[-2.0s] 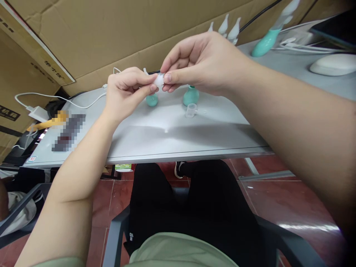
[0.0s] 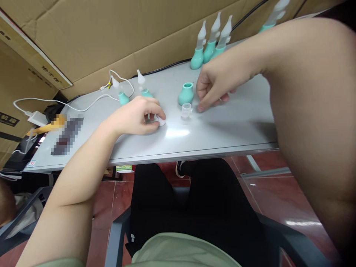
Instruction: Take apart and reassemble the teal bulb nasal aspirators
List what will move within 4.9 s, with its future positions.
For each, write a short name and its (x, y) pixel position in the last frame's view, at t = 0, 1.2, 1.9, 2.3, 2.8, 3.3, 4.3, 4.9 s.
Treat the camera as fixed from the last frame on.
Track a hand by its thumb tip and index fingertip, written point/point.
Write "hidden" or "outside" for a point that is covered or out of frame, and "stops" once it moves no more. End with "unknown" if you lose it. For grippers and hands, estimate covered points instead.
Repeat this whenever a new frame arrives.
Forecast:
white pointed nozzle tip: (160, 121) (167, 123) stops
clear plastic chamber: (186, 111) (160, 89) (159, 83) (158, 82) (158, 82) (158, 83) (160, 90) (160, 91)
small translucent valve cap: (199, 110) hidden (163, 80) (162, 82) (162, 81) (161, 80) (163, 88) (164, 90)
left hand: (155, 124)/(163, 124) (159, 96)/(155, 82) (152, 95)/(147, 75) (151, 99)/(147, 74) (152, 95)/(147, 74) (151, 93)/(145, 74) (150, 102)/(150, 80) (155, 92)/(152, 81)

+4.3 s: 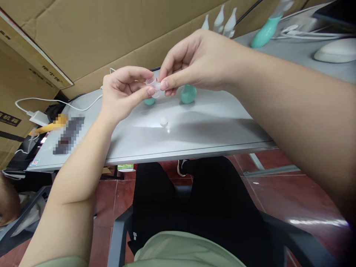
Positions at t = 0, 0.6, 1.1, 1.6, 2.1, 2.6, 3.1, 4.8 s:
teal rubber bulb: (188, 94) (188, 94) (188, 94) (188, 94) (188, 94) (188, 94) (188, 94) (146, 82)
clear plastic chamber: (155, 88) (155, 89) (154, 82) (156, 73) (155, 82) (154, 80) (157, 65) (169, 37)
small translucent valve cap: (159, 86) (159, 87) (156, 81) (155, 73) (156, 71) (157, 68) (158, 65) (176, 35)
left hand: (147, 100)/(147, 78) (151, 90)/(149, 79) (147, 92)/(144, 69) (148, 84)/(144, 65) (154, 90)/(148, 76) (152, 84)/(142, 76) (146, 81)/(141, 68) (152, 90)/(147, 80)
right hand: (159, 89)/(159, 85) (157, 94)/(162, 86) (153, 87)/(159, 80) (157, 83)/(158, 75) (155, 88)/(161, 81) (152, 87)/(160, 80) (159, 74)/(152, 64) (168, 52)/(159, 32)

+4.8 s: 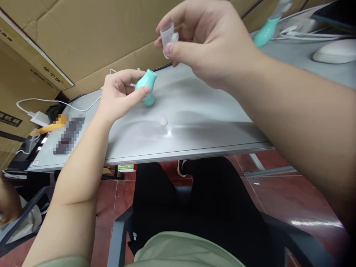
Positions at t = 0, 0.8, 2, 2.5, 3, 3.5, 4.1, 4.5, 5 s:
teal rubber bulb: (146, 83) (139, 82) (135, 83) (136, 87) (136, 87) (135, 87) (136, 88) (130, 83) (130, 82)
white pointed nozzle tip: (164, 122) (164, 122) (164, 122) (164, 122) (164, 122) (164, 122) (167, 114) (164, 55) (162, 65)
clear plastic chamber: (168, 39) (158, 68) (156, 75) (157, 82) (157, 84) (155, 84) (156, 84) (149, 73) (150, 73)
left hand: (152, 91)/(146, 81) (148, 84)/(142, 79) (147, 84)/(142, 78) (152, 90)/(144, 82) (151, 93)/(144, 83) (152, 91)/(141, 82) (153, 96)/(143, 83) (145, 87)/(136, 75) (144, 91)/(140, 77)
right hand: (167, 54)/(158, 34) (158, 75)/(158, 63) (150, 89)/(163, 74) (153, 97)/(163, 81) (155, 95)/(163, 82) (153, 94)/(157, 80) (168, 113)/(166, 112) (163, 60)/(169, 54) (156, 71)/(163, 62)

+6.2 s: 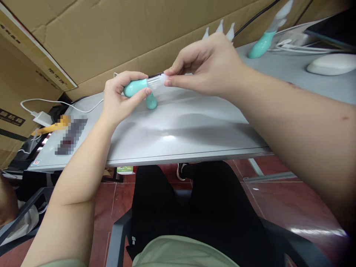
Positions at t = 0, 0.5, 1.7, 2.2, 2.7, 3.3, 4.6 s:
teal rubber bulb: (135, 88) (137, 90) (137, 88) (143, 92) (145, 101) (153, 97) (176, 98)
white pointed nozzle tip: (165, 78) (167, 80) (166, 76) (167, 70) (168, 80) (172, 65) (172, 74)
clear plastic chamber: (155, 82) (156, 84) (155, 82) (155, 82) (157, 90) (162, 80) (173, 84)
left hand: (149, 97)/(144, 80) (148, 97)/(145, 82) (148, 94)/(145, 82) (153, 91)/(155, 88) (158, 91)/(155, 102) (150, 88)/(151, 85) (102, 71)/(105, 69)
right hand: (163, 85)/(167, 81) (165, 86)/(169, 84) (159, 84)/(169, 77) (158, 86)/(161, 75) (157, 94)/(165, 84) (164, 80)/(170, 70) outside/(188, 61)

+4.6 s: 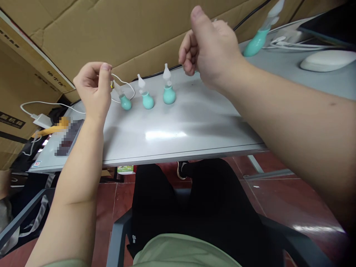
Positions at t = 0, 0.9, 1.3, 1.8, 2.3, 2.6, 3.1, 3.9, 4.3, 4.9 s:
teal rubber bulb: (126, 103) (120, 77) (137, 96) (138, 95) (143, 94) (143, 99) (138, 104) (142, 114) stops
white pointed nozzle tip: (117, 87) (91, 58) (153, 80) (163, 80) (168, 80) (168, 83) (180, 59) (166, 80) (163, 81) (156, 81)
clear plastic chamber: (121, 94) (104, 67) (145, 87) (151, 87) (155, 88) (155, 93) (163, 72) (156, 91) (153, 92) (149, 91)
left hand: (99, 72)/(103, 70) (117, 77)/(105, 62) (150, 98)/(144, 80) (157, 98)/(149, 92) (160, 98)/(154, 98) (160, 105)/(154, 106) (150, 109)/(151, 105) (150, 116)/(148, 103) (152, 93)/(150, 92) (153, 99)/(142, 89)
right hand: outside/(182, 60) (171, 30)/(176, 66) (153, 79)/(153, 62) (156, 90)/(150, 82) (151, 91)/(156, 89) (150, 99)/(153, 92) (159, 80)/(161, 69) (160, 96)/(154, 89) (157, 95)/(159, 82) (152, 88)/(153, 81)

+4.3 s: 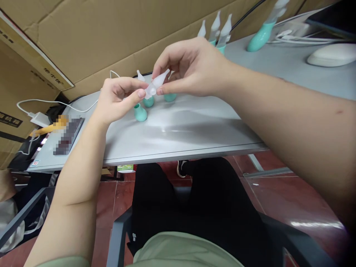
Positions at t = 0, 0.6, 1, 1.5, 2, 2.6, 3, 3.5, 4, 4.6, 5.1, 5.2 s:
white pointed nozzle tip: (160, 79) (153, 80) (152, 83) (150, 83) (147, 116) (148, 135) stops
clear plastic chamber: (150, 90) (147, 90) (146, 89) (144, 87) (135, 80) (138, 86) (145, 88) (146, 87) (144, 88) (146, 89) (144, 87) (144, 86)
left hand: (150, 92)/(148, 90) (151, 98)/(139, 87) (152, 93)/(141, 90) (149, 90)/(137, 89) (139, 87)/(135, 69) (144, 90)/(130, 84) (147, 95)/(131, 87) (152, 93)/(136, 88) (146, 95)/(134, 89) (147, 95)/(134, 89) (147, 94)/(132, 87) (151, 94)/(134, 88)
right hand: (155, 94)/(156, 80) (149, 86)/(150, 79) (150, 87)/(151, 82) (149, 85)/(152, 84) (147, 119)/(149, 117) (145, 109)/(150, 107) (140, 91)/(152, 90) (138, 90)/(153, 88) (137, 91)/(152, 88) (143, 90)/(152, 90) (139, 92)/(152, 87) (137, 90)/(151, 86)

